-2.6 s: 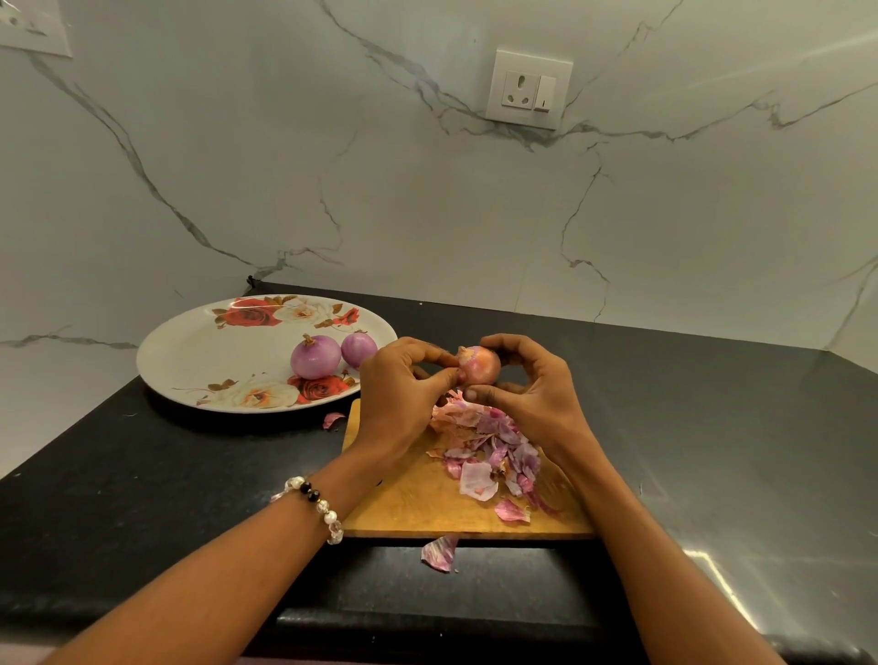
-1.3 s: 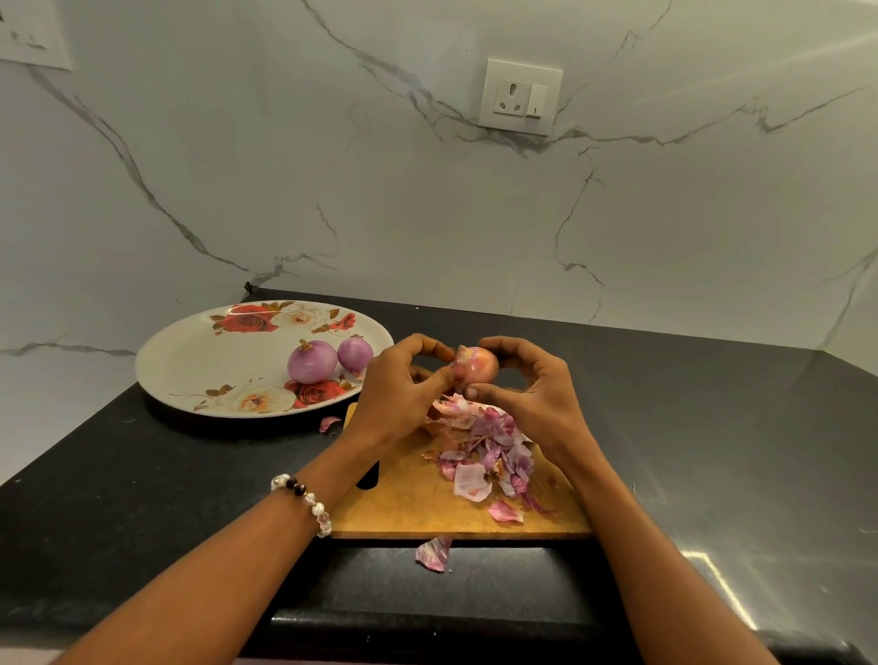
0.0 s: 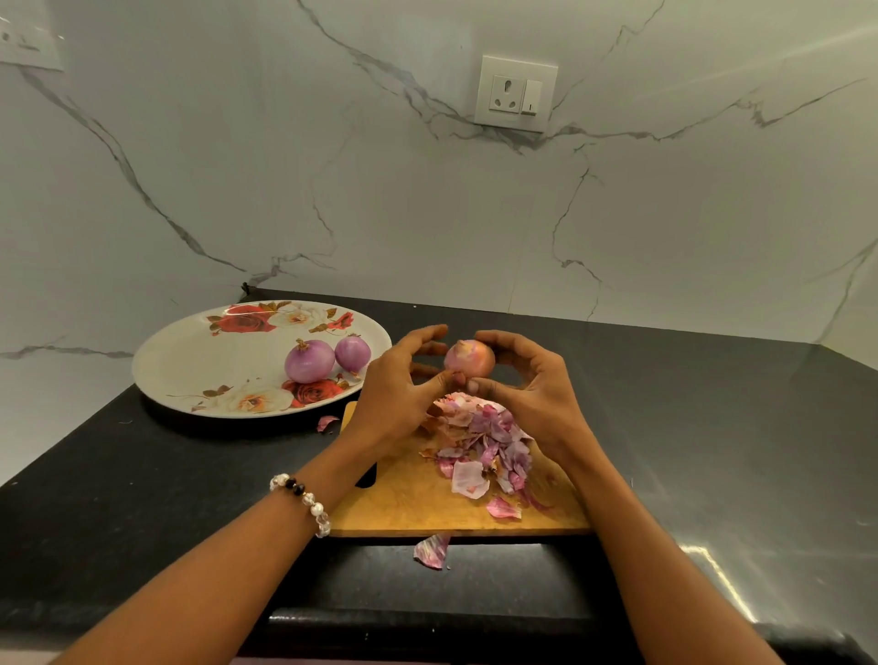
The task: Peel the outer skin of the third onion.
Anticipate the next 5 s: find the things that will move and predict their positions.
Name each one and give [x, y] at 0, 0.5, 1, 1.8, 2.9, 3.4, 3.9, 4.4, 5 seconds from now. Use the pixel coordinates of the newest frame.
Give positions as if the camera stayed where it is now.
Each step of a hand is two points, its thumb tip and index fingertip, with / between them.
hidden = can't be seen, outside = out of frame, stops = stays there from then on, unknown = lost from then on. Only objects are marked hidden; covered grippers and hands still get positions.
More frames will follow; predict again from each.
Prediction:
left hand: [464, 372]/[448, 324] [472, 389]/[458, 337] [461, 374]/[461, 349] [455, 372]/[457, 351] [444, 376]/[447, 378] [442, 370]/[443, 378] [432, 357]/[435, 366] [442, 368]/[447, 366] [440, 364]/[439, 371]
right hand: [467, 384]/[478, 336] [478, 371]/[469, 342] [479, 382]/[469, 344] [481, 382]/[473, 348] [469, 385]/[474, 345] [468, 384]/[473, 342] [483, 372]/[487, 336] [466, 388]/[474, 345] [467, 382]/[477, 338]

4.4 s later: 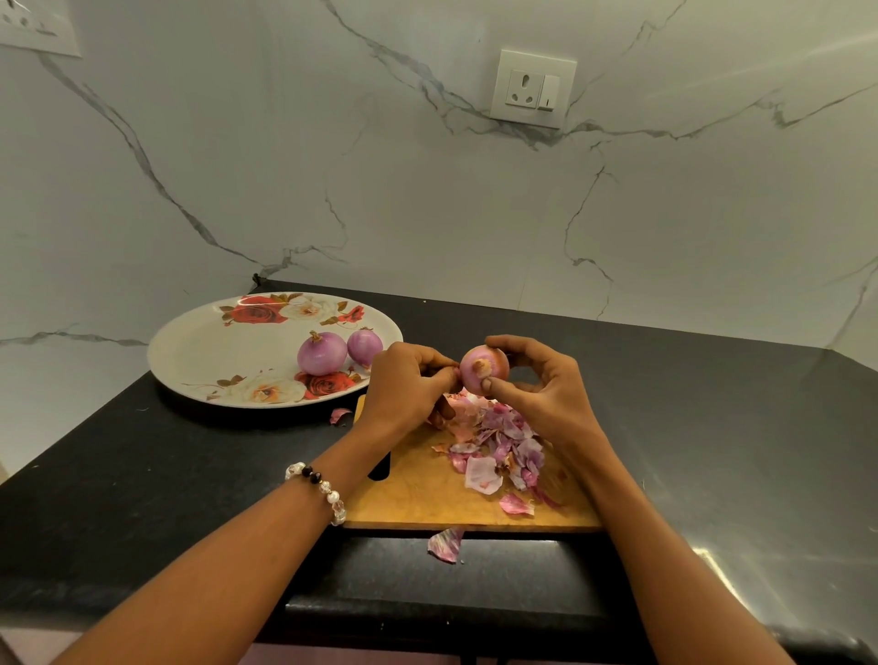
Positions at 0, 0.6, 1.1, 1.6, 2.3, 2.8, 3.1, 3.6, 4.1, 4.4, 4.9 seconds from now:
small red onion: [484, 370] [482, 362] [498, 347] [492, 353] [483, 368] [480, 365] [486, 360] [483, 366] [483, 363] [491, 355] [518, 342]
left hand: [456, 364]/[461, 362] [453, 360]/[452, 366] [445, 345]/[451, 355] [448, 347]/[457, 346] [458, 359]/[456, 352] [451, 356]/[450, 358] [432, 338]/[435, 344] [457, 355]/[456, 349] [449, 346]/[453, 348] [442, 342]/[445, 348] [463, 364]/[469, 352]
right hand: [480, 384]/[488, 341] [481, 378]/[491, 335] [505, 354]/[510, 325] [506, 361]/[506, 329] [483, 379]/[489, 342] [483, 376]/[490, 338] [491, 373]/[497, 336] [485, 380]/[491, 342] [489, 375]/[493, 338] [503, 367]/[503, 329] [538, 353]/[515, 322]

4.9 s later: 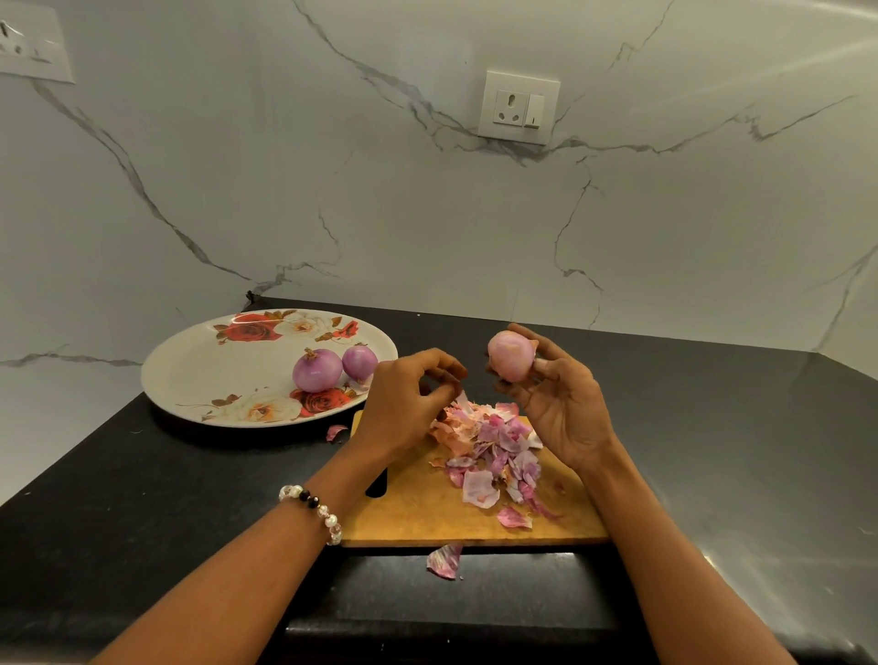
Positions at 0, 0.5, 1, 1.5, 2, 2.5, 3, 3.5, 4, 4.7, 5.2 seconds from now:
small red onion: [510, 355] [494, 368] [483, 384] [483, 387] [498, 372] [500, 370] [506, 368] [487, 383] [493, 376] [482, 392] [480, 384]
left hand: [457, 378]/[463, 366] [466, 365]/[467, 349] [465, 379]/[465, 368] [454, 389]/[470, 379] [457, 387]/[474, 375] [461, 385]/[477, 376] [439, 367]/[456, 360] [481, 382]/[468, 394] [471, 388]/[470, 378] [470, 385]/[465, 376] [452, 382]/[460, 378]
right hand: [531, 365]/[508, 335] [515, 368]/[491, 348] [497, 380]/[479, 362] [488, 385]/[471, 365] [516, 364]/[493, 358] [519, 365]/[496, 357] [521, 364]/[501, 355] [494, 378]/[480, 365] [499, 372]/[487, 357] [483, 389]/[473, 367] [486, 384]/[475, 362]

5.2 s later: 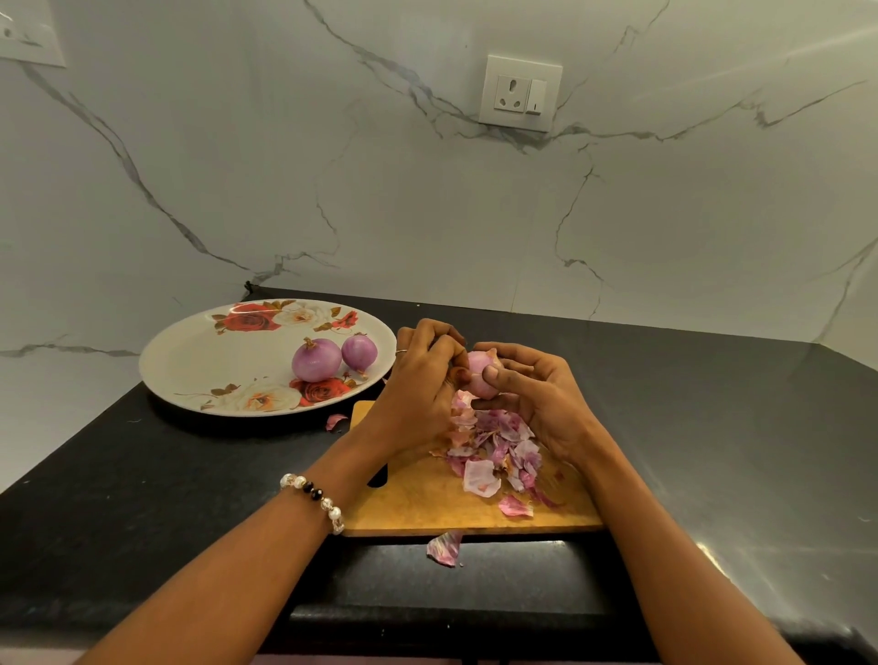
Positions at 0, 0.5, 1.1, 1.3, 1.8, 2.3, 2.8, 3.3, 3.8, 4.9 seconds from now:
small red onion: [480, 373] [492, 363] [482, 373] [481, 376] [486, 372] [496, 360] [508, 351] [486, 364] stops
left hand: [452, 371]/[460, 367] [450, 352]/[453, 335] [470, 369]/[471, 357] [460, 375]/[470, 364] [462, 374]/[475, 368] [453, 379]/[475, 371] [445, 354]/[458, 348] [466, 356]/[460, 364] [475, 384]/[474, 382] [472, 372]/[467, 359]
right hand: [487, 373]/[476, 351] [503, 362]/[489, 345] [486, 372]/[478, 349] [484, 377]/[477, 352] [497, 363]/[481, 352] [518, 351]/[493, 346] [537, 337]/[504, 341] [502, 357]/[489, 342] [506, 353]/[486, 344] [497, 361]/[480, 343]

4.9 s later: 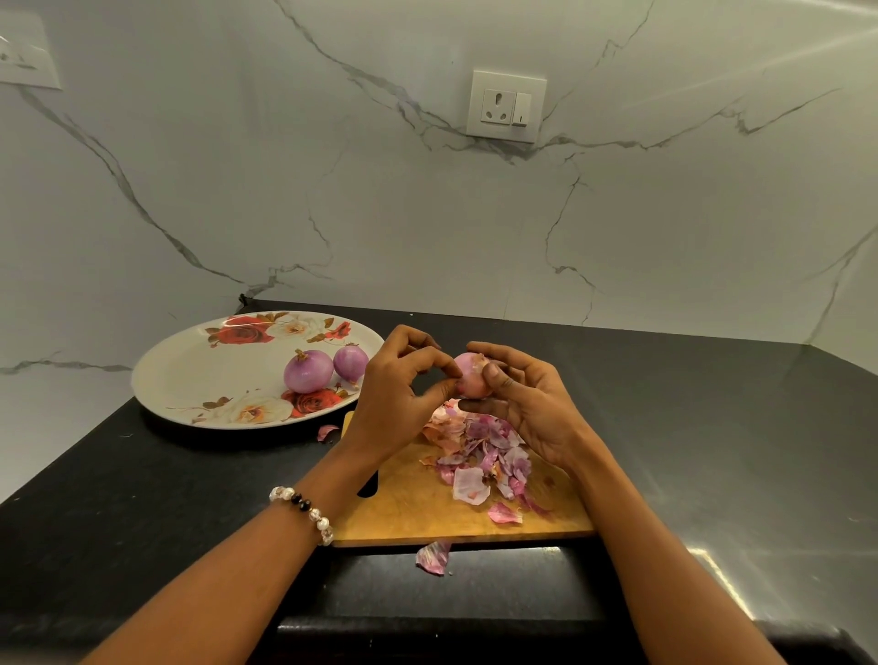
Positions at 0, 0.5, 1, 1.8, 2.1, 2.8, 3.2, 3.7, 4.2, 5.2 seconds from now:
small red onion: [472, 376] [473, 373] [471, 378] [481, 371] [490, 361] [488, 367] [488, 361] [477, 372] [473, 376] [472, 378]
left hand: [461, 380]/[455, 368] [457, 377]/[448, 367] [455, 383]/[448, 374] [455, 381]/[451, 380] [453, 381]/[452, 378] [453, 390]/[465, 389] [444, 381]/[458, 379] [449, 364]/[449, 349] [461, 373]/[454, 361] [459, 378]/[452, 365]
right hand: [485, 369]/[469, 351] [488, 369]/[471, 352] [482, 372]/[467, 355] [499, 363]/[479, 353] [510, 357]/[489, 349] [507, 357]/[488, 353] [511, 353]/[490, 341] [489, 370]/[485, 348] [477, 377]/[478, 354] [474, 384]/[476, 355]

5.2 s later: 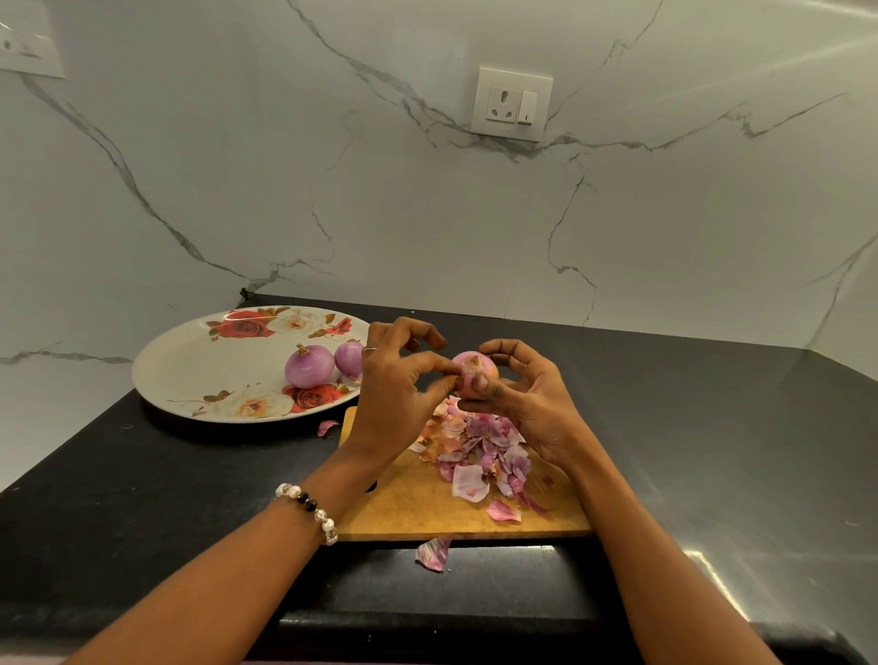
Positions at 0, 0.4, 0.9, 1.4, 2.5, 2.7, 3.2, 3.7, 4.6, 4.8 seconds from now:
small red onion: [473, 376] [472, 379] [475, 372] [492, 360] [502, 347] [476, 362] [476, 364] [483, 361] [473, 376] [473, 375]
left hand: [461, 375]/[454, 362] [462, 372]/[454, 366] [453, 363]/[452, 361] [456, 386]/[454, 377] [471, 370]/[458, 383] [474, 379]/[460, 378] [457, 380]/[454, 376] [436, 370]/[452, 363] [462, 377]/[454, 363] [459, 374]/[454, 358]
right hand: [475, 382]/[478, 353] [471, 387]/[474, 358] [487, 370]/[480, 351] [508, 353]/[493, 342] [529, 341]/[501, 330] [501, 355]/[479, 339] [501, 356]/[479, 338] [501, 356]/[488, 332] [476, 379]/[469, 353] [476, 379]/[469, 353]

